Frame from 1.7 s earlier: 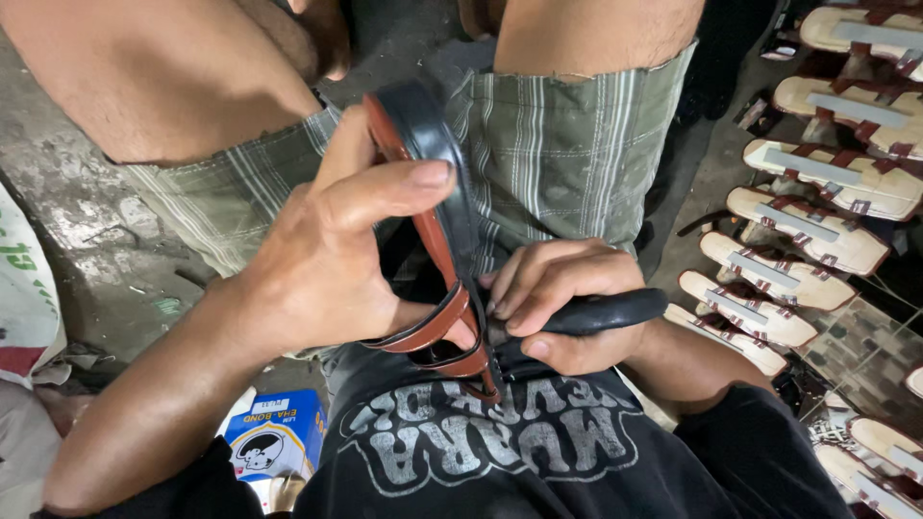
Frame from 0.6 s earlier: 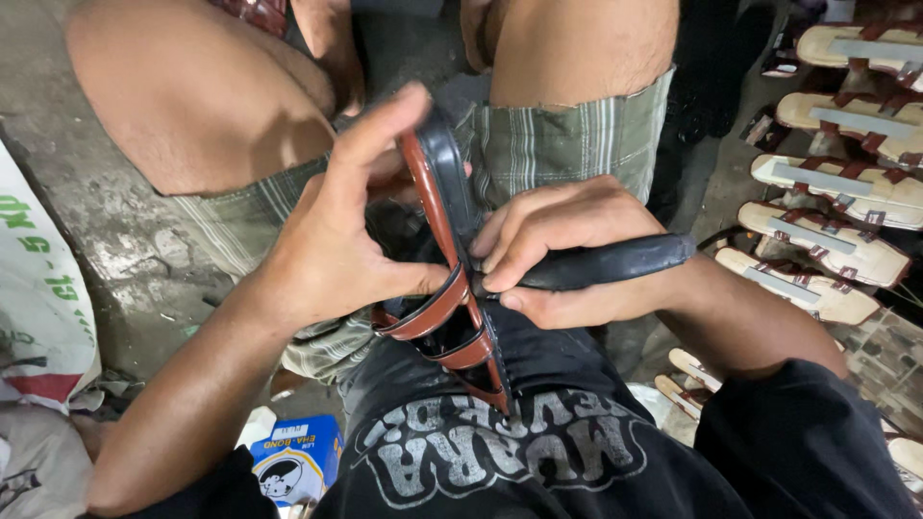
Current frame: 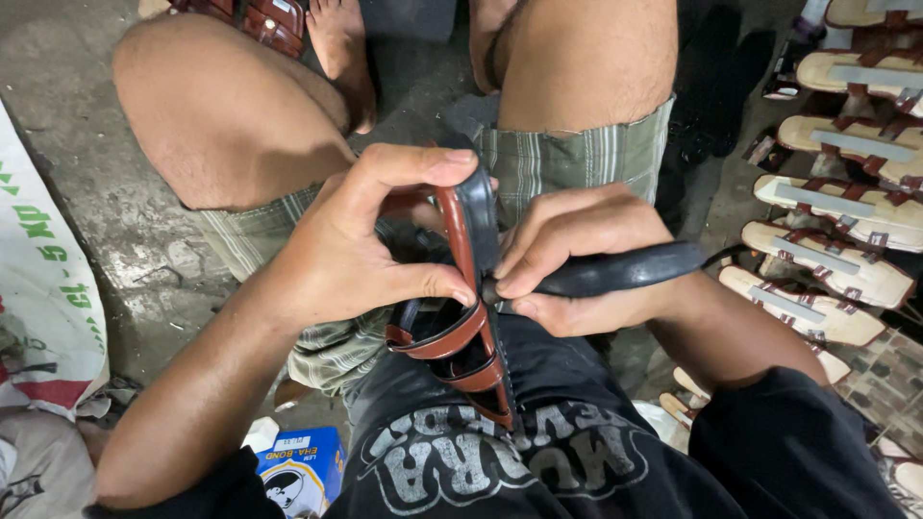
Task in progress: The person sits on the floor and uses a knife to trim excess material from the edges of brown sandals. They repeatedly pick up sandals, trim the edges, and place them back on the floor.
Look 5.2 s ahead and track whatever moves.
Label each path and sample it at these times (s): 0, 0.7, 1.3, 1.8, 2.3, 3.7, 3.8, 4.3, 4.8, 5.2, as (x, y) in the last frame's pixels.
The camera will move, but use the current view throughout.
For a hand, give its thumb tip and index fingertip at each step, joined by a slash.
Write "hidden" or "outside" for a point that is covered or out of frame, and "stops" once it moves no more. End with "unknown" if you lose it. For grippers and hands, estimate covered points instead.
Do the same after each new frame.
brown strapped sandal with black sole: (469, 288) (505, 179) (731, 164) (720, 159) (670, 160) outside outside outside outside outside
black-handled hammer-like tool: (591, 274) (575, 264) (565, 258) stops
left hand: (458, 293)/(443, 172) (594, 229)/(792, 156) (518, 179)/(535, 138) (514, 180)/(523, 142) (506, 172)/(508, 145) outside outside outside outside outside
right hand: (517, 311)/(518, 290) (642, 244)/(661, 156) (617, 196)/(622, 185) (593, 194)/(590, 199) (614, 195)/(597, 213) outside outside outside outside outside

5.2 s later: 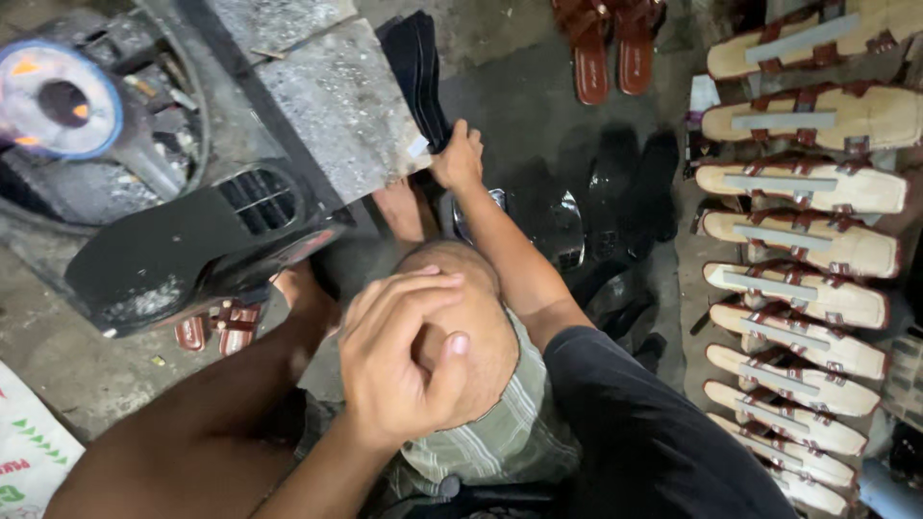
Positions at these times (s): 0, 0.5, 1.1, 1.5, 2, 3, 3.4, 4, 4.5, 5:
glossy black rubber sole: (415, 79) (425, 65) (228, 175) stops
matte black rubber sole: (187, 238) (187, 238) (193, 228) (196, 221) (94, 273) (117, 233) (8, 200) (461, 413) (486, 348) (486, 348)
brown strapped sandal upper with tan underside: hidden hidden hidden hidden hidden hidden hidden hidden (314, 496) outside
left hand: (461, 330)/(450, 290) (455, 366)/(446, 334) (222, 349)/(147, 306) (201, 314)/(87, 266) (43, 351)/outside (122, 354)/(37, 353) (48, 319)/outside outside (355, 469)/(345, 454) outside
right hand: (425, 148)/(457, 123) (410, 141)/(424, 106) (294, 239)/(269, 197) (273, 269)/(205, 216) (208, 374)/(190, 330) (186, 290)/(67, 259) (164, 279)/(9, 217) (448, 493)/(424, 446) (480, 395)/(470, 382) outside

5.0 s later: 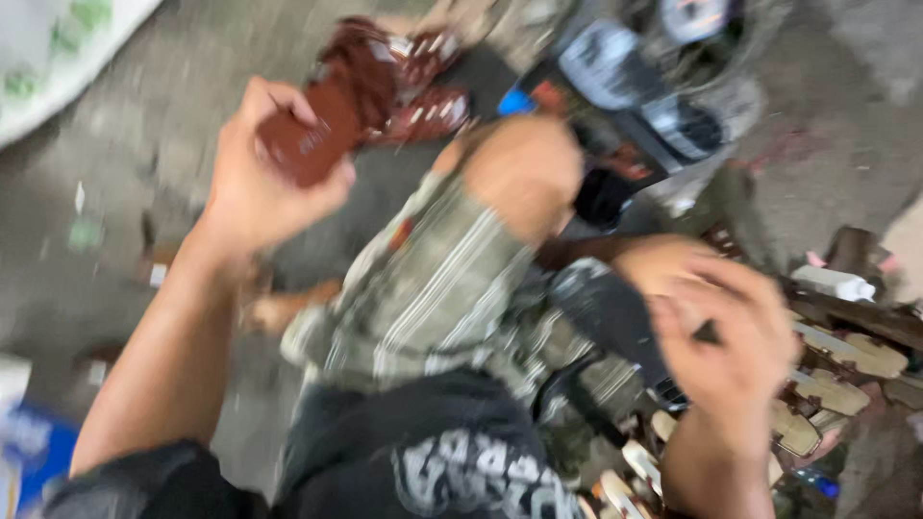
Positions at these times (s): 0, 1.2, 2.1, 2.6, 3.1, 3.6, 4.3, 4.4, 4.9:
matte black rubber sole: (617, 324) (617, 324) (622, 389) (713, 439) (566, 438) (548, 408) (531, 413) (523, 413) (495, 412)
brown strapped sandal upper with tan underside: (335, 104) hidden (684, 319) (605, 361) (625, 383) (599, 387) (611, 379) (610, 379) (598, 395)
left hand: (347, 168)/(299, 126) (709, 188)/(709, 135) (734, 257)/(753, 219) (633, 326)/(657, 282) (635, 350)/(668, 308) (616, 374)/(694, 337) (653, 420)/(683, 348) (646, 415)/(672, 354) (615, 392)/(633, 341)

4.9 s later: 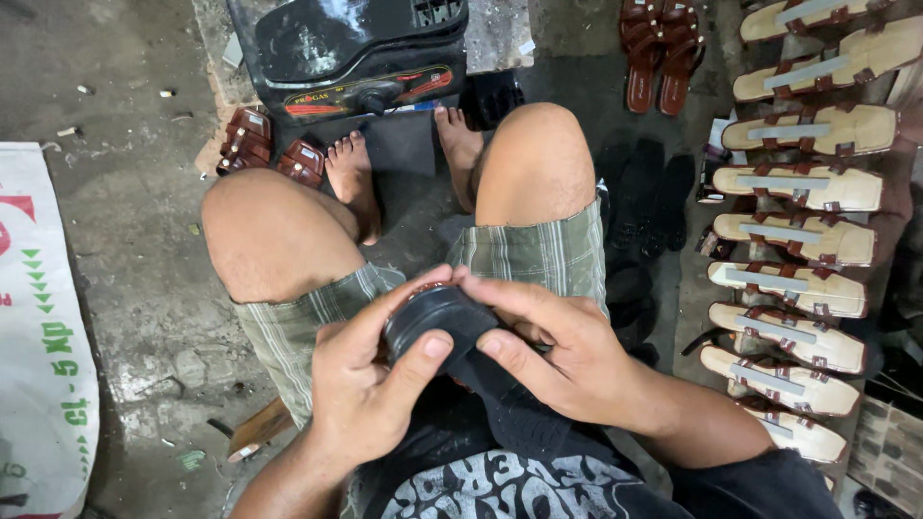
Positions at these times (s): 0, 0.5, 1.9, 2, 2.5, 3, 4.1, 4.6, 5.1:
matte black rubber sole: (483, 368) (529, 281) (514, 323) (508, 327) (488, 335) (484, 327) (483, 257) (482, 261) (502, 244)
brown strapped sandal upper with tan underside: (440, 339) (509, 246) (482, 287) (473, 295) (476, 305) (488, 280) (492, 277) (481, 274) (501, 258)
left hand: (436, 332)/(431, 270) (413, 352)/(375, 283) (481, 335)/(453, 315) (477, 346)/(438, 303) (487, 338)/(478, 295) (449, 309)/(445, 282) (467, 299)/(450, 261) (538, 274)/(536, 261) (541, 262)/(526, 247)
right hand: (493, 346)/(482, 283) (609, 255)/(615, 233) (533, 292)/(533, 272) (531, 306)/(531, 286) (517, 326)/(537, 296) (548, 281)/(545, 267) (537, 283)/(549, 236) (551, 278)/(558, 240) (583, 266)/(576, 233)

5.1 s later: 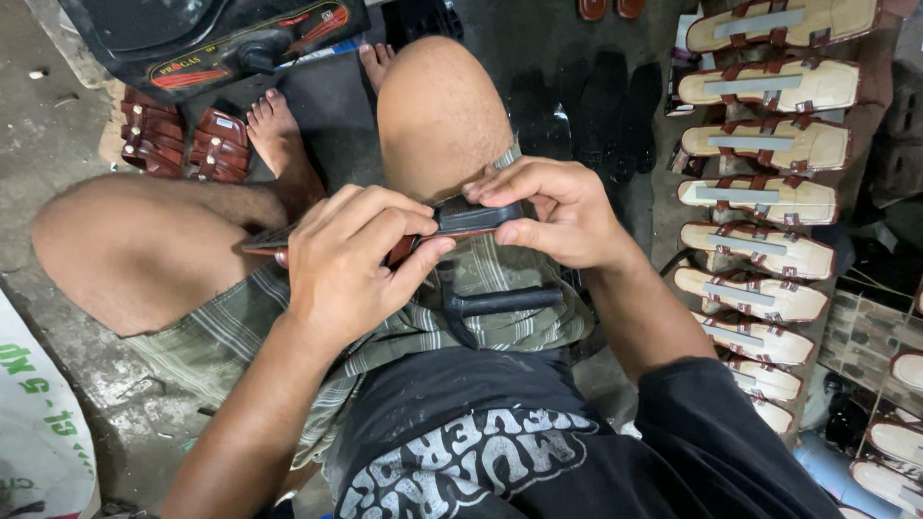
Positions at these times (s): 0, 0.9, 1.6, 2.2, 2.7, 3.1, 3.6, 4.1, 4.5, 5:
black-handled hammer-like tool: (498, 303) (498, 303) (498, 303) (498, 303) (498, 303) (498, 303) (543, 280) (608, 247) (475, 404) (474, 439)
matte black rubber sole: (411, 226) (460, 263) (420, 281) (340, 257) (341, 239) (332, 238) (150, 317) (327, 370) (350, 382) (363, 394)
brown strapped sandal upper with tan underside: (404, 248) (482, 284) (447, 280) (361, 275) (360, 255) (352, 259) (196, 333) (355, 387) (376, 405) (379, 415)
left hand: (449, 246)/(425, 234) (481, 347)/(457, 315) (418, 417)/(369, 370) (350, 315)/(266, 292) (323, 300)/(272, 288) (299, 342)/(257, 286) (87, 411)/outside (319, 402)/(280, 343) (385, 412)/(345, 350) (402, 423)/(362, 360)
right hand: (501, 237)/(489, 201) (582, 386)/(576, 330) (469, 411)/(434, 343) (360, 287)/(336, 253) (361, 285)/(351, 262) (353, 283)/(340, 254) (476, 310)/(439, 289) (552, 247)/(559, 208) (420, 392)/(416, 378) (416, 417)/(407, 405)

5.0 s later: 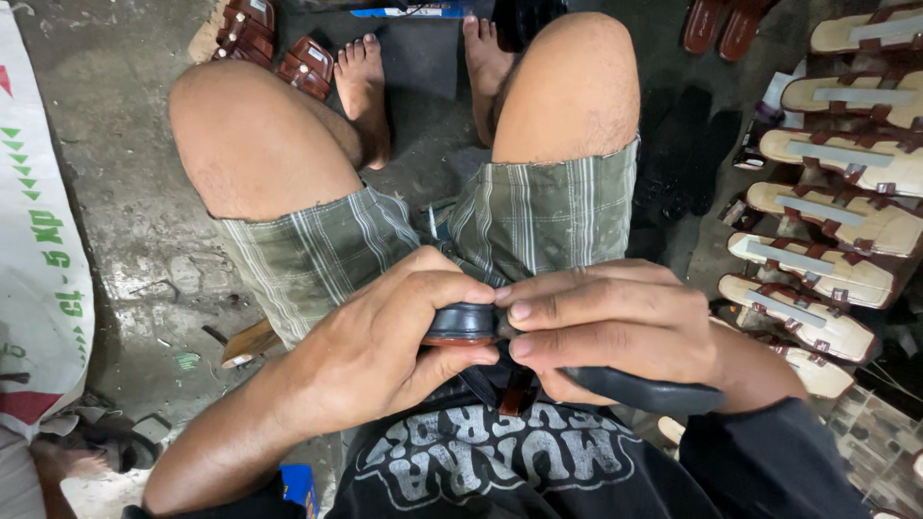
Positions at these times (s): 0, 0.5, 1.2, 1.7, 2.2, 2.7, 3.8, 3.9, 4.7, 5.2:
black-handled hammer-like tool: (620, 383) (643, 416) (618, 375) (612, 338) (663, 305) (580, 257) (548, 335) (553, 336) (542, 299) (549, 301)
matte black rubber sole: (464, 323) (469, 335) (467, 333) (455, 309) (454, 309) hidden (444, 244) (442, 246) (418, 254) (414, 266)
brown strapped sandal upper with tan underside: (476, 349) (479, 359) (480, 359) (473, 333) (477, 340) (503, 113) (419, 249) (417, 251) (394, 264) (383, 274)
left hand: (490, 365)/(481, 287) (493, 368)/(482, 300) (501, 366)/(482, 302) (500, 343)/(477, 278) (437, 310)/(429, 286) (458, 254)/(437, 211) (452, 343)/(393, 178) (454, 347)/(394, 179) (418, 307)/(354, 201) (416, 331)/(317, 165)
right hand: (520, 359)/(524, 340) (523, 384)/(514, 358) (519, 358)/(525, 347) (530, 332)/(534, 323) (591, 297)/(597, 278) (524, 287)/(537, 187) (485, 341)/(482, 327) (486, 344)/(483, 333) (476, 317)/(472, 302) (465, 339)/(458, 321)

